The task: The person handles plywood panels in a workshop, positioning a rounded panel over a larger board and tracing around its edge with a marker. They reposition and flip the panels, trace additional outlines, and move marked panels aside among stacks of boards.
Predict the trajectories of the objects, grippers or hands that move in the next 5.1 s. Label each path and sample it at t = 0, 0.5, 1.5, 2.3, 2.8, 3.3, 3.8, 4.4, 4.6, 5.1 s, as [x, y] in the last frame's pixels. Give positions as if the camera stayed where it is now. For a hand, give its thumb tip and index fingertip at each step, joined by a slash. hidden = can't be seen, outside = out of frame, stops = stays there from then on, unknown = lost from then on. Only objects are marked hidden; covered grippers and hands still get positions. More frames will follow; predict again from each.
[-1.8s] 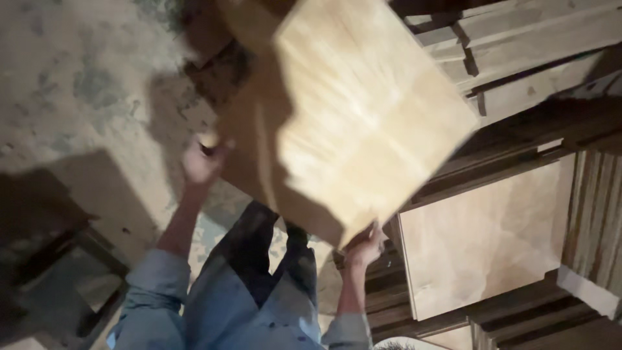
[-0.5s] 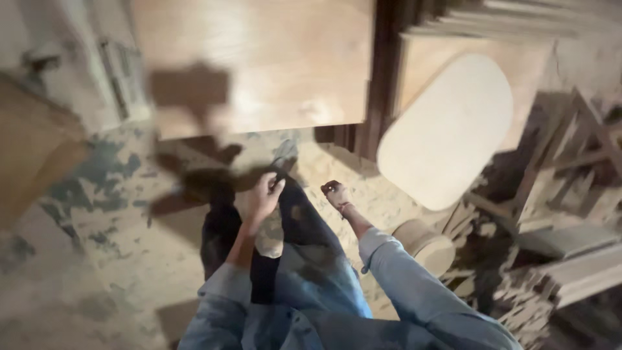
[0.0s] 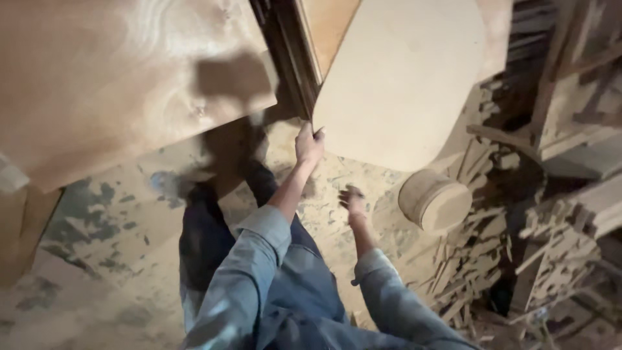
rounded pale template panel: [400, 73] [343, 106] [132, 52] [168, 20] outside outside [180, 12] [190, 65] [165, 98] [127, 94]
dark marker pen: hidden hidden [276, 75] [267, 77] [266, 74] [268, 77] [264, 85] [262, 90] stops
left hand: [330, 119]/[322, 117] [268, 197]/[258, 201] [116, 162]/[29, 157] [144, 164]/[66, 138] [123, 161]/[60, 136] [127, 164]/[73, 136] [138, 161]/[92, 137] [142, 164]/[100, 143] [137, 164]/[103, 151] [129, 173]/[90, 154]
right hand: [350, 175]/[342, 175] [395, 166]/[384, 156] [247, 85]/[271, 47] [249, 114]/[254, 40] [252, 109]/[258, 33] [249, 109]/[256, 42] [245, 113]/[256, 51] [238, 118]/[253, 60] [243, 116]/[254, 63] [239, 120]/[253, 69]

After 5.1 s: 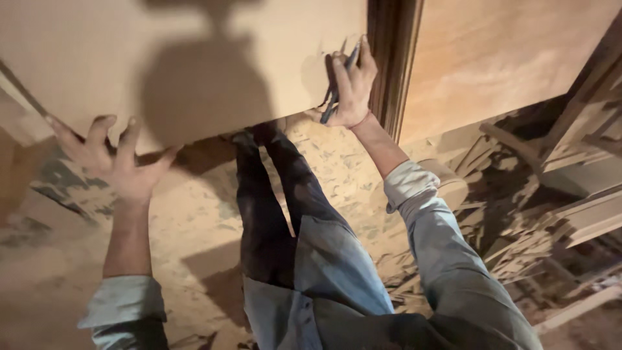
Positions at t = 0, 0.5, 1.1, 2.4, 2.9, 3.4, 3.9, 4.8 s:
rounded pale template panel: [180, 53] [190, 16] [185, 10] outside outside outside outside outside
dark marker pen: [340, 83] [340, 73] [337, 75] [282, 111] [143, 171] [165, 138] [134, 159] hidden
left hand: [172, 146]/[135, 122] [180, 145]/[138, 119] [170, 146]/[130, 117] [257, 28]/outside [253, 8]/outside [257, 5]/outside [248, 10]/outside [242, 25]/outside
right hand: [305, 109]/[337, 56] [320, 95]/[334, 56] [304, 114]/[325, 67] [243, 105]/[233, 64] [112, 155]/[84, 153] [194, 152]/[165, 145] [122, 153]/[114, 153] unknown

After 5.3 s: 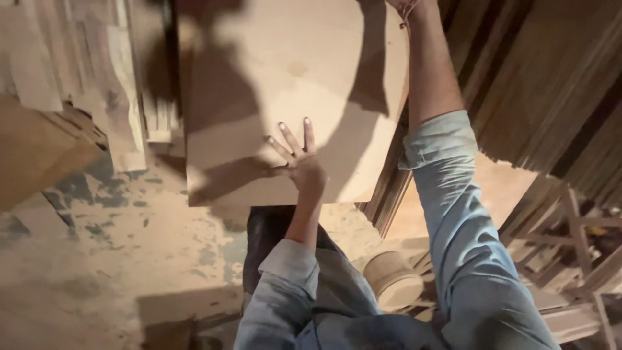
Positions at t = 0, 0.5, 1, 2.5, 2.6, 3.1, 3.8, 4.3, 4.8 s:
rounded pale template panel: [296, 83] [296, 96] [295, 126] [278, 122] [275, 127] [313, 156] [282, 143] [320, 202] [446, 208]
dark marker pen: hidden [416, 64] [389, 188] [332, 184] [340, 186] [385, 156] [371, 252] [375, 258] hidden
left hand: [308, 147]/[306, 117] [318, 159]/[301, 120] [321, 166]/[280, 115] [225, 164]/[190, 145] [224, 167]/[194, 146] [259, 203]/[245, 180] [221, 227]/[199, 216] [242, 278]/[242, 267] [378, 234]/[382, 220]

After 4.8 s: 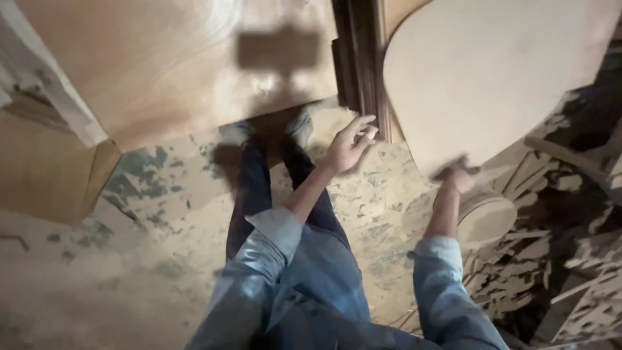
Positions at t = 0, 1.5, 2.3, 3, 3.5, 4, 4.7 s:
rounded pale template panel: [481, 73] [427, 59] [427, 59] [427, 59] [450, 90] [422, 114] [249, 97]
rectangular plywood sheet: [180, 58] [132, 129] outside [44, 166] stops
dark marker pen: hidden [284, 154] [90, 186] [320, 152] hidden hidden [368, 158]
left hand: [371, 133]/[374, 114] [177, 232]/[175, 235] [50, 267]/[36, 276] [229, 172]/[218, 161] [281, 168]/[276, 157] [306, 130]/[303, 118] [197, 184]/[169, 172]
right hand: [472, 153]/[472, 160] [271, 133]/[273, 139] [67, 191]/[70, 170] [299, 136]/[306, 141] [452, 162]/[436, 149] [407, 186]/[407, 181] [363, 145]/[369, 139]

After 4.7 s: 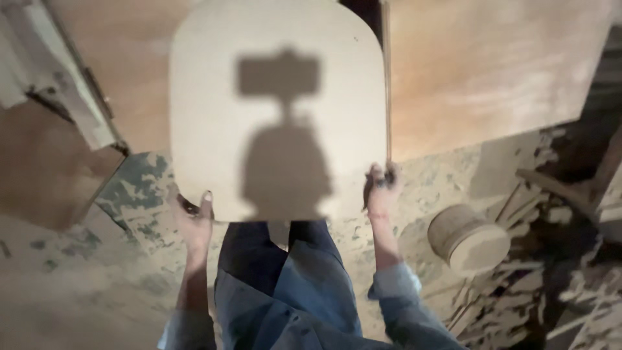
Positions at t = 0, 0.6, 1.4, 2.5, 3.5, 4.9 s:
rounded pale template panel: [279, 109] [215, 52] [214, 22] [229, 22] [233, 40] [245, 33]
dark marker pen: [381, 181] [359, 69] [347, 96] [345, 96] [346, 99] [322, 112]
left hand: [207, 195]/[180, 182] [195, 150]/[141, 130] [216, 147]/[168, 102] [218, 136]/[187, 105] [215, 139]/[187, 110] [189, 147]/[154, 121]
right hand: [376, 168]/[382, 162] [338, 74]/[364, 46] [320, 117]/[336, 65] [315, 119]/[338, 64] [314, 119]/[340, 66] [298, 129]/[313, 88]

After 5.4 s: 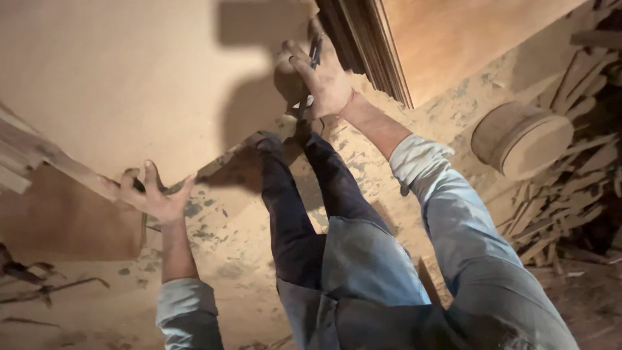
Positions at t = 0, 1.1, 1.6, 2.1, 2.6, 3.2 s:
rounded pale template panel: [155, 73] [185, 90] [170, 16] [102, 15] [93, 24] [99, 12]
dark marker pen: [313, 63] [298, 88] [274, 65] [138, 172] [191, 174] [112, 179]
left hand: [193, 173]/[150, 163] [235, 137]/[198, 133] [236, 90]/[188, 94] [206, 63]/[167, 75] [189, 67]/[159, 77] [199, 71]/[172, 72]
right hand: [288, 109]/[290, 59] [281, 98]/[283, 69] [269, 61]/[278, 48] [130, 178]/[117, 169] [182, 173]/[170, 167] [119, 183]/[113, 188]

